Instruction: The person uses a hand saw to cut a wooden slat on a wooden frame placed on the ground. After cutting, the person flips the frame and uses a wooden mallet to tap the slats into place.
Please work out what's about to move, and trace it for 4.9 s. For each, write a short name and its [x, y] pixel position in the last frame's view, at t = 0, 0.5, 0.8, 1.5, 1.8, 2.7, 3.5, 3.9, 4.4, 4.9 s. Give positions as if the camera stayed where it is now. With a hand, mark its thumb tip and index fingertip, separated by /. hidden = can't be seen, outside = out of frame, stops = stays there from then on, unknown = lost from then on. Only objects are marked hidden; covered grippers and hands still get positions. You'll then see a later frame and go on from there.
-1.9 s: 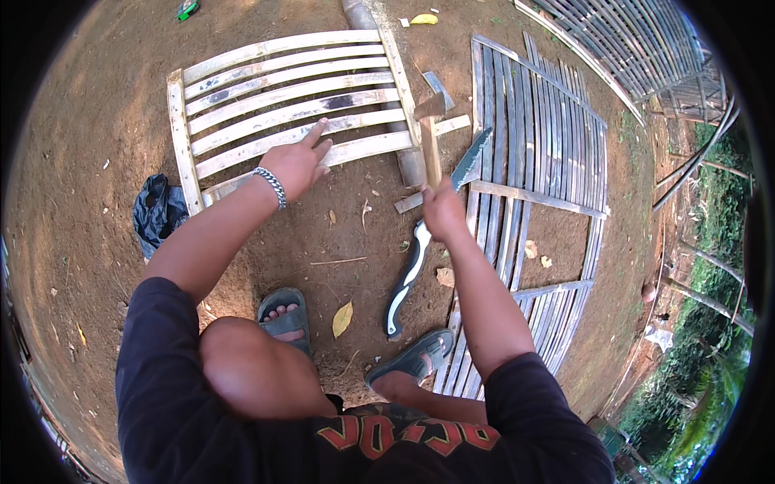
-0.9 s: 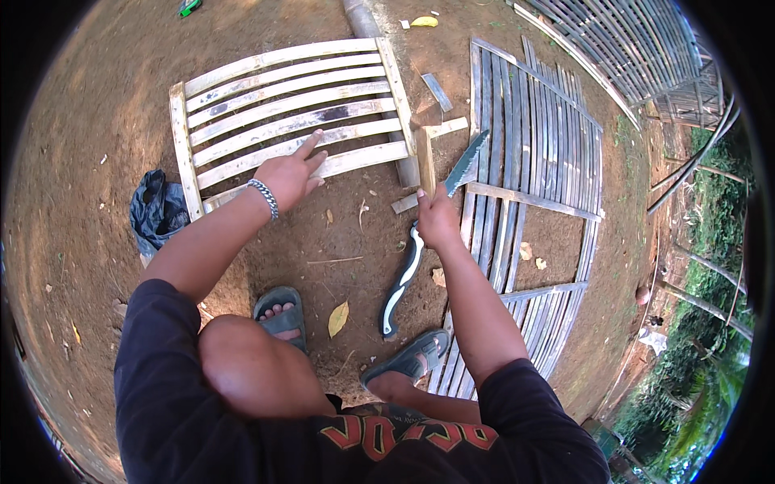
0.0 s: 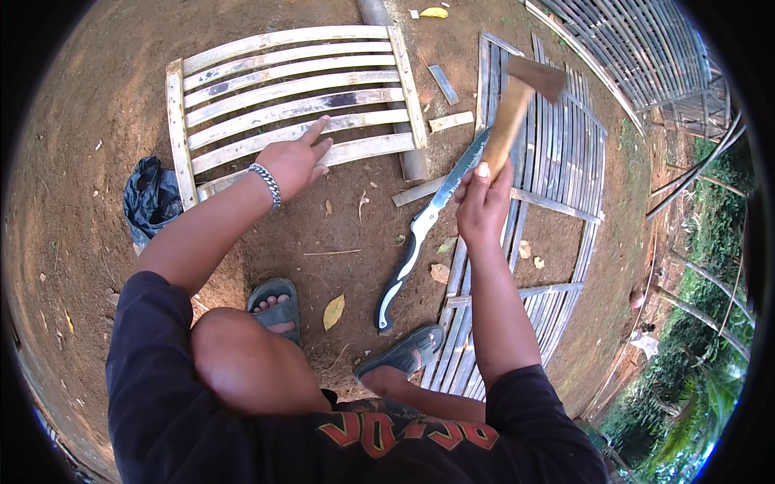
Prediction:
hatchet with wooden handle: [512, 115] [471, 132] [443, 144] [457, 86] [436, 101] [427, 139] [425, 142] [422, 145] [419, 145] [451, 109]
left hand: [319, 168]/[325, 142] [319, 168]/[327, 141] [322, 168]/[330, 141] [320, 169]/[328, 142] [321, 171]/[329, 144] [303, 148]/[304, 122] [402, 128]/[404, 65] [390, 130]/[394, 71] unknown
right hand: [475, 166]/[480, 158] [454, 178]/[454, 180] [440, 188]/[453, 184] [452, 137]/[461, 131] [448, 140]/[455, 139] [422, 176]/[433, 175] [420, 179]/[431, 177] [418, 186]/[429, 180] [414, 188]/[425, 180] [437, 159]/[448, 150]

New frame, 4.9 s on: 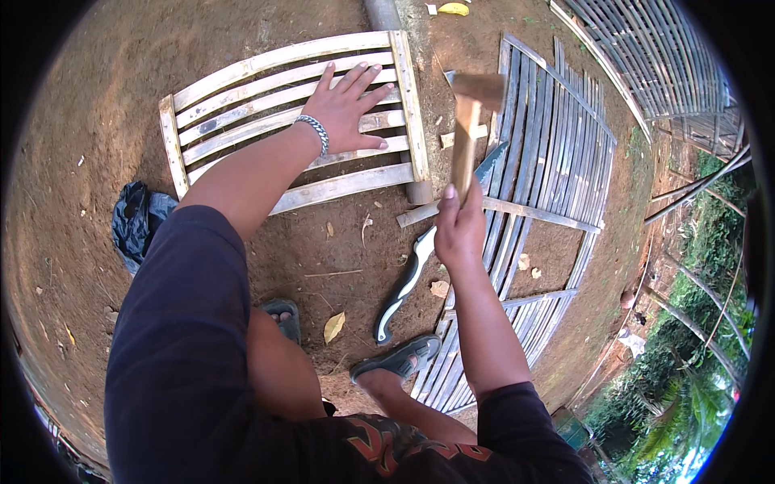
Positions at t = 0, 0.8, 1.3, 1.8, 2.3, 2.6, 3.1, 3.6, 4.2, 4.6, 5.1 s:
hatchet with wooden handle: [467, 131] [438, 124] [451, 133] [484, 122] [459, 148] [470, 186] [456, 184] [461, 138] [467, 136] [467, 131] [473, 149]
right hand: [448, 188]/[460, 175] [455, 191]/[467, 168] [464, 192]/[477, 171] [463, 190]/[482, 167] [446, 203]/[464, 185] [443, 230]/[449, 232] [437, 236]/[449, 223] [451, 193]/[468, 173] [464, 190]/[478, 172] [458, 189]/[471, 176] [453, 196]/[466, 187]

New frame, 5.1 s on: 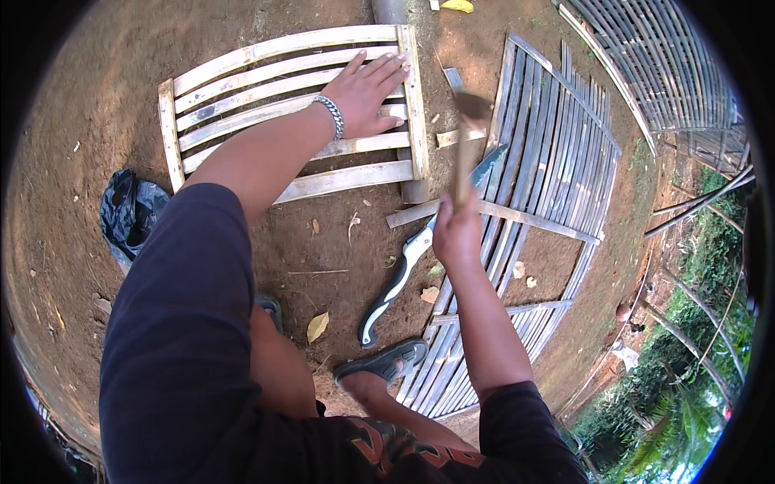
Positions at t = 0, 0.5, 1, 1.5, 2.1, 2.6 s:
hatchet with wooden handle: [466, 148] [471, 97] [445, 112] [472, 82] [442, 117] [479, 91]
right hand: [443, 197]/[458, 188] [452, 163]/[468, 148] [450, 170]/[462, 153] [457, 155]/[476, 137] [449, 176]/[465, 165] [452, 161]/[470, 151]

